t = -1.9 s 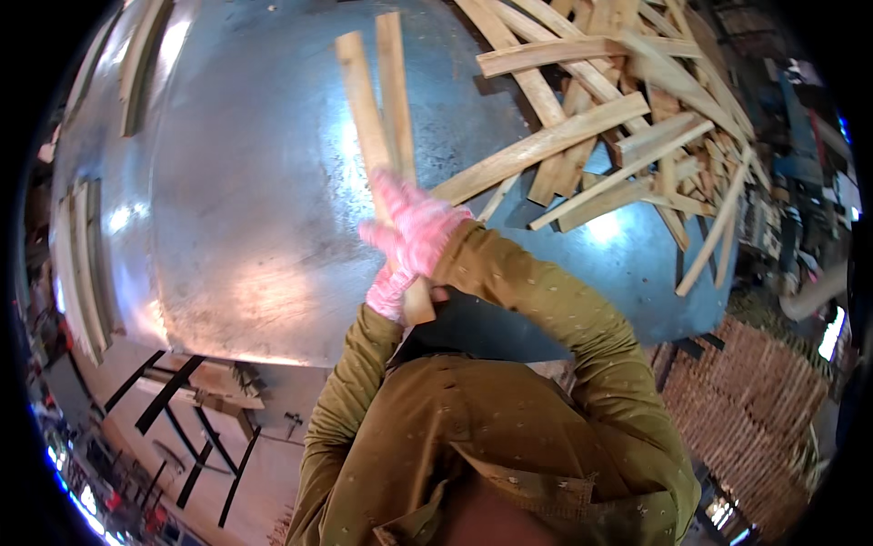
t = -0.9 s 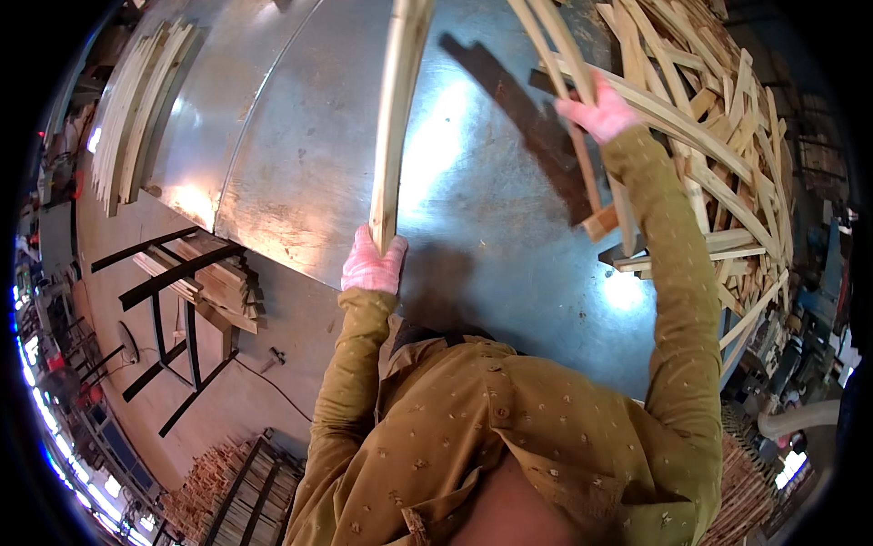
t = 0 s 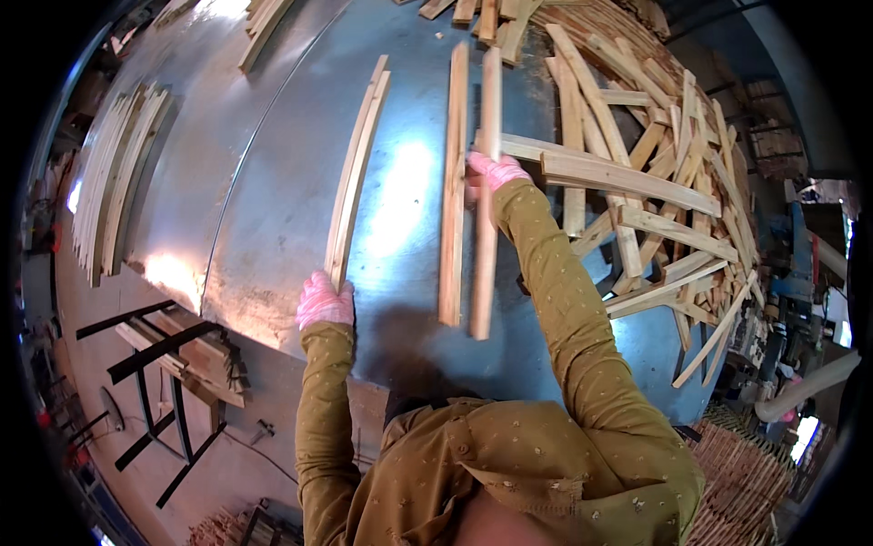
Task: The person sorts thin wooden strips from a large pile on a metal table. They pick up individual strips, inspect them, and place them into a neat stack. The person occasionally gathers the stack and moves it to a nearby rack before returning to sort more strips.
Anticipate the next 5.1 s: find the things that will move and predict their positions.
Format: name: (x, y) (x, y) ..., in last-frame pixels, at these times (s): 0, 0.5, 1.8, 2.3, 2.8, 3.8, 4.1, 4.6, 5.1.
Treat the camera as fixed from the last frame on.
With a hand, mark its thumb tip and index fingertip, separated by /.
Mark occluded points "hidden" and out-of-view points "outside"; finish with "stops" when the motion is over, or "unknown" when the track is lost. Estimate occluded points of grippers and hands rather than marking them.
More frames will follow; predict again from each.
pair of curved wooden strips: (355, 171) (322, 189) (329, 200) (329, 200) (329, 200) (329, 200) hidden hidden hidden
pale wooden strip: (487, 191) (426, 154) (426, 154) (426, 154) (426, 154) hidden hidden hidden hidden
curved wooden strip: (454, 184) (442, 158) (536, 265) (280, 160) (273, 176) stops
bunch of three wooden strips: (621, 175) (621, 175) (588, 180) (568, 203) (536, 237) (418, 229) (368, 226) (370, 218) (372, 209)
stack of aligned wooden strips: hidden hidden hidden hidden hidden hidden (340, 216) (358, 218) (353, 206)
left hand: (348, 287)/(323, 280) (337, 311)/(292, 288) (361, 307)/(366, 271) (264, 242)/(232, 220) (531, 284)/(528, 289) (363, 251)/(345, 235) (311, 269)/(303, 252) (351, 275)/(318, 259) (357, 278)/(315, 246)
right hand: (472, 156)/(474, 157) (328, 206)/(364, 186) (624, 203)/(616, 151) (639, 253)/(639, 196) (544, 218)/(525, 225) (408, 260)/(446, 243) (356, 271)/(399, 240) (352, 275)/(386, 233) (363, 271)/(373, 251)

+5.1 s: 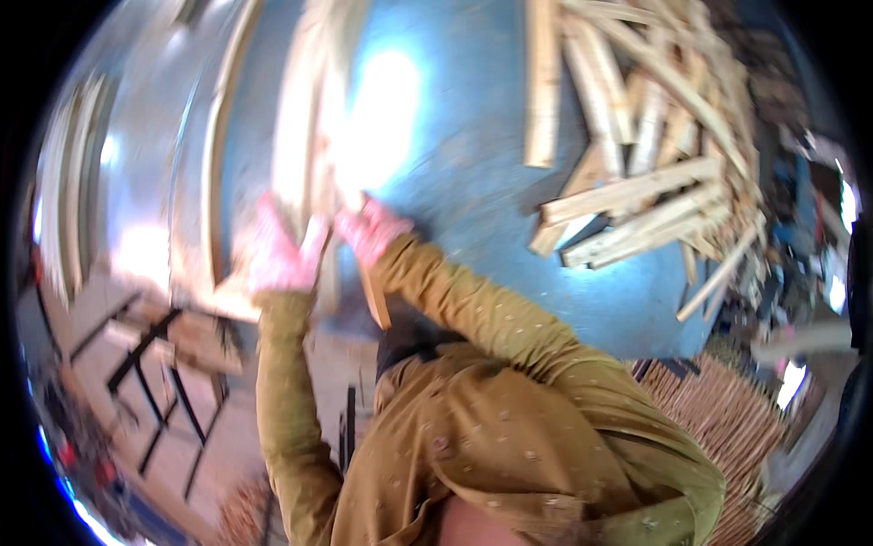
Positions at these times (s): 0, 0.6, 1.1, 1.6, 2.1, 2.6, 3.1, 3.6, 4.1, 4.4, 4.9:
stack of aligned wooden strips: (316, 143) (305, 129) (331, 134) stops
knotty curved wooden strip: (668, 79) (668, 79) (660, 74) (526, 169) (479, 125) (495, 128) (746, 134) stops
broad curved wooden strip: (610, 79) (588, 22) (614, 47) (614, 47) (584, 14) (599, 70) (599, 70) (617, 89) (550, 83) outside outside
smooth curved wooden strip: hidden hidden (596, 108) (596, 108) (596, 108) (596, 108) (596, 108) (596, 108) (596, 108) (596, 108) (622, 109)
left hand: (330, 226)/(277, 198) (332, 250)/(273, 213) (594, 198)/(567, 148) (527, 202)/(534, 210) (461, 161)/(463, 165) (487, 147)/(478, 148) (462, 177)/(460, 168) (527, 175)/(515, 157) (456, 131)/(440, 103) unknown
right hand: (336, 216)/(346, 190) (574, 71)/(582, 55) (642, 59)/(641, 64) (543, 195)/(561, 166) (575, 36)/(622, 18) (541, 172)/(560, 150) outside (619, 126)/(608, 117) (701, 110)/(707, 84) (608, 133)/(623, 108) (607, 151)/(601, 126)

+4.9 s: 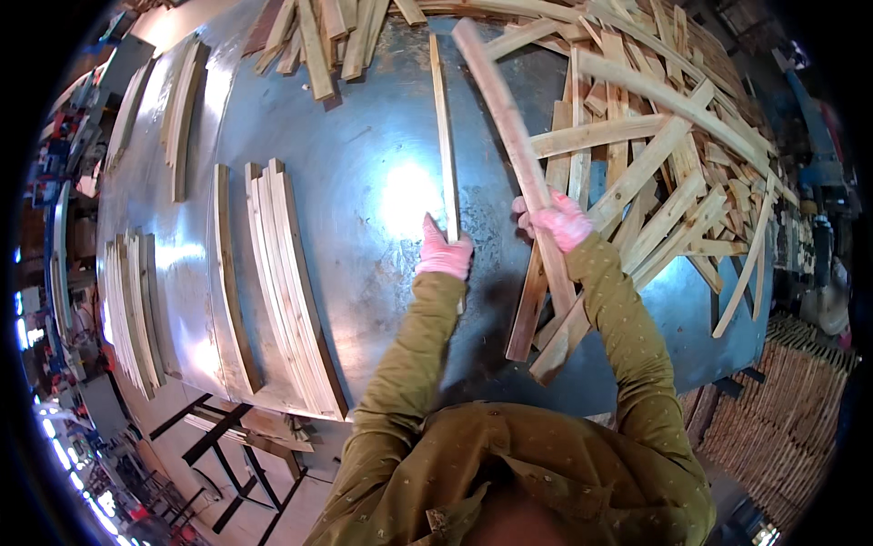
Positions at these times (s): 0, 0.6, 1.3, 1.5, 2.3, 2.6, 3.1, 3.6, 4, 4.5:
flat wooden strip: (449, 164) (381, 260) (508, 235) (724, 378) (688, 384) hidden hidden hidden hidden hidden
smooth curved wooden strip: (525, 164) (455, 236) (574, 245) (604, 248) (567, 209) (538, 258) (442, 268) (402, 282) (343, 268) (327, 303)
light wooden strip: hidden hidden hidden hidden hidden (607, 229) (608, 186) (414, 286) (349, 276) hidden
pair of pale wooden strips: hidden hidden hidden hidden hidden hidden (641, 155) (624, 142) (646, 164) (555, 181)
left hand: (467, 231)/(445, 214) (396, 313)/(398, 313) (462, 313)/(468, 281) (550, 313)/(537, 257) (561, 307)/(544, 276) (532, 361)/(500, 348) (466, 315)/(459, 307) (437, 335)/(426, 329) (380, 339)/(341, 334) (426, 328)/(403, 306)
right hand: (532, 213)/(523, 187) (446, 267)/(453, 254) (500, 360)/(520, 334) (649, 409)/(659, 404) (686, 389)/(686, 389) (731, 331)/(752, 323) (592, 307)/(595, 280) (627, 135)/(631, 104) (676, 173)/(665, 131) (518, 176)/(497, 149)

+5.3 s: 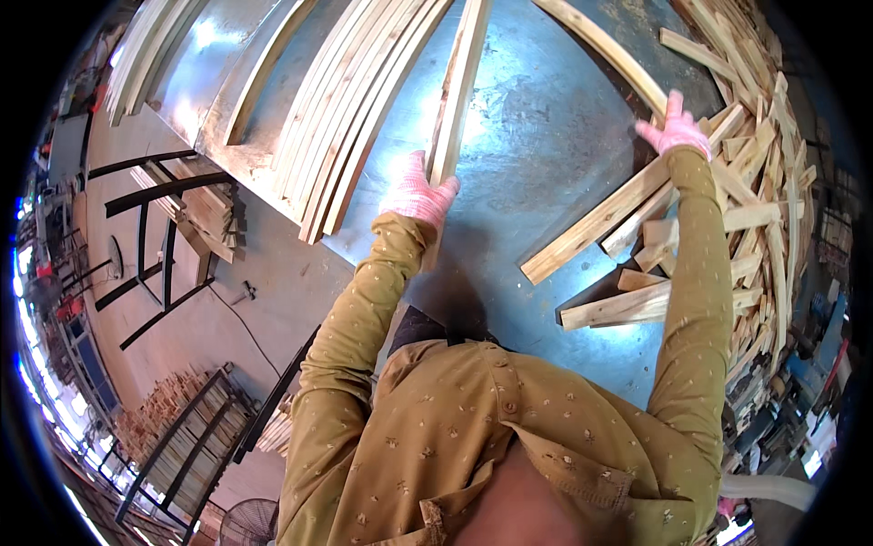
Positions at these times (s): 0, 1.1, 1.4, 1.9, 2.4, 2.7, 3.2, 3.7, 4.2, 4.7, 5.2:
curved wooden strip: (266, 61) (266, 61) (266, 61) (266, 61) (301, 21) (285, 78) (285, 78) (307, 33) (338, 32) (298, 52) hidden
stack of aligned wooden strips: (348, 98) (348, 98) (348, 98) (348, 98) (348, 98) (365, 100) (342, 103) (323, 76) (323, 76) (323, 76) (355, 57)
pair of pale wooden strips: (453, 109) (440, 79) outside hidden hidden hidden hidden hidden hidden hidden hidden
arched wooden strip: (641, 82) (546, 189) (616, 188) (304, 11) (305, 21) (277, 72) (277, 72) (293, 42) (308, 26) (273, 52) hidden
long bowed wooden strip: hidden (749, 120) (749, 120) (570, 30) (584, 111) (584, 111) (584, 111) (584, 111) (584, 111) (584, 111) (606, 104)
bowed wooden strip: hidden hidden hidden hidden hidden hidden (364, 131) outside (313, 46) (282, 54) hidden
left hand: (456, 182)/(423, 157) (448, 102)/(468, 79) outside (296, 126)/(285, 96) (258, 119)/(233, 88) (270, 225)/(284, 228) (286, 255)/(311, 262) (245, 131)/(211, 106) (247, 115)/(243, 97) (241, 147)/(215, 106) (331, 151)/(315, 105)
right hand: (640, 123)/(668, 90) (520, 224)/(522, 214) (582, 224)/(588, 205) (483, 38)/outside outside outside outside outside (276, 68)/(335, 47) (367, 95)/(438, 80) (497, 111)/(553, 108)

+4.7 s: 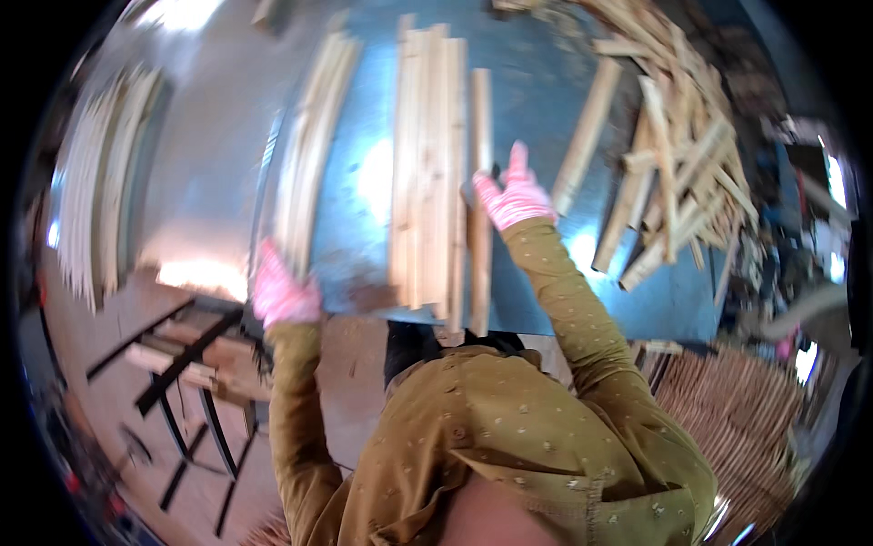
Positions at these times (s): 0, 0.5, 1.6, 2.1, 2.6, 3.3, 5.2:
stack of aligned wooden strips: (432, 177) (452, 150) (407, 152) (394, 172) stops
long bowed wooden strip: (587, 134) (600, 129) (479, 139) (500, 137) hidden hidden hidden
tan wooden strip: hidden (640, 196) (618, 157) (556, 120) (660, 160) (509, 182) hidden
wide wooden strip: hidden hidden (680, 164) (683, 161) (708, 172) (637, 161) hidden
brownish wooden strip: hidden hidden (689, 184) (689, 184) (689, 184) (689, 184) (568, 128)
left hand: (311, 272)/(264, 235) (479, 242)/(442, 204) (449, 268)/(435, 245) (572, 213)/(561, 199) (617, 122)/(630, 164) (510, 202)/(485, 181) (517, 190)/(509, 176)
right hand: (469, 183)/(510, 155) (542, 164)/(574, 146) (611, 166)/(607, 156) (638, 188)/(638, 145) (667, 203)/(655, 179) (614, 179)/(646, 165) (583, 204)/(561, 192)

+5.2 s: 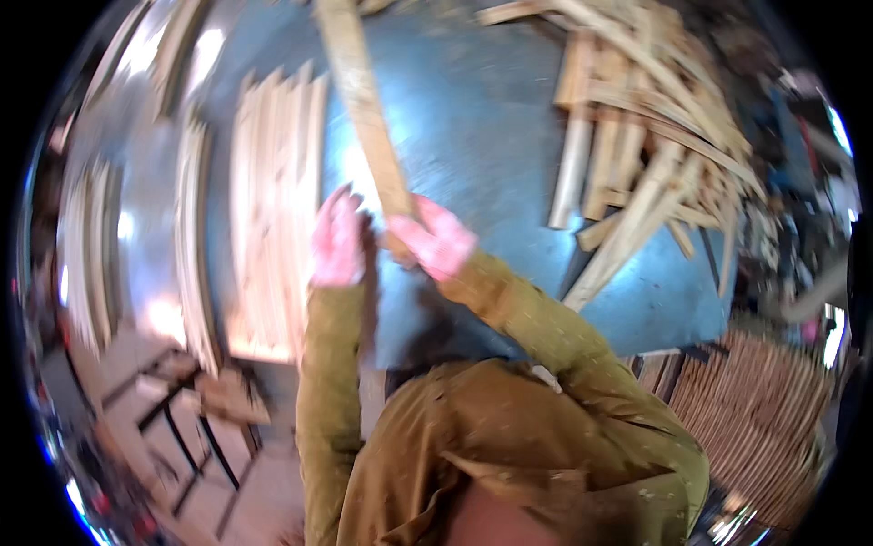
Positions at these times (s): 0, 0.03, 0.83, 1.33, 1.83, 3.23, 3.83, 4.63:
stack of aligned wooden strips: (273, 218) (273, 218) (273, 218) (273, 218) (273, 218) (273, 218) (273, 218) (312, 174)
brownish wooden strip: (366, 123) (374, 98) hidden hidden hidden hidden hidden hidden
thin wooden strip: (576, 143) (576, 143) (575, 180) (472, 196) (356, 175) hidden hidden hidden
reddish wooden strip: hidden hidden (635, 134) (605, 194) (546, 196) (413, 97) outside hidden
streaked wooden strip: hidden hidden (655, 140) (631, 169) (566, 225) (507, 171) (465, 165) (343, 147)
left hand: (343, 204)/(351, 187) (350, 210)/(356, 193) (522, 197)/(547, 213) (437, 255)/(442, 240) (383, 232)/(352, 205) (432, 137)/(419, 136) outside (364, 256)/(313, 223)
right hand: (400, 208)/(390, 197) (403, 165)/(392, 156) (582, 183)/(601, 181) (581, 217)/(615, 198) (544, 302)/(523, 261) (532, 212)/(490, 219) (476, 242)/(465, 235) (349, 54)/(350, 28)

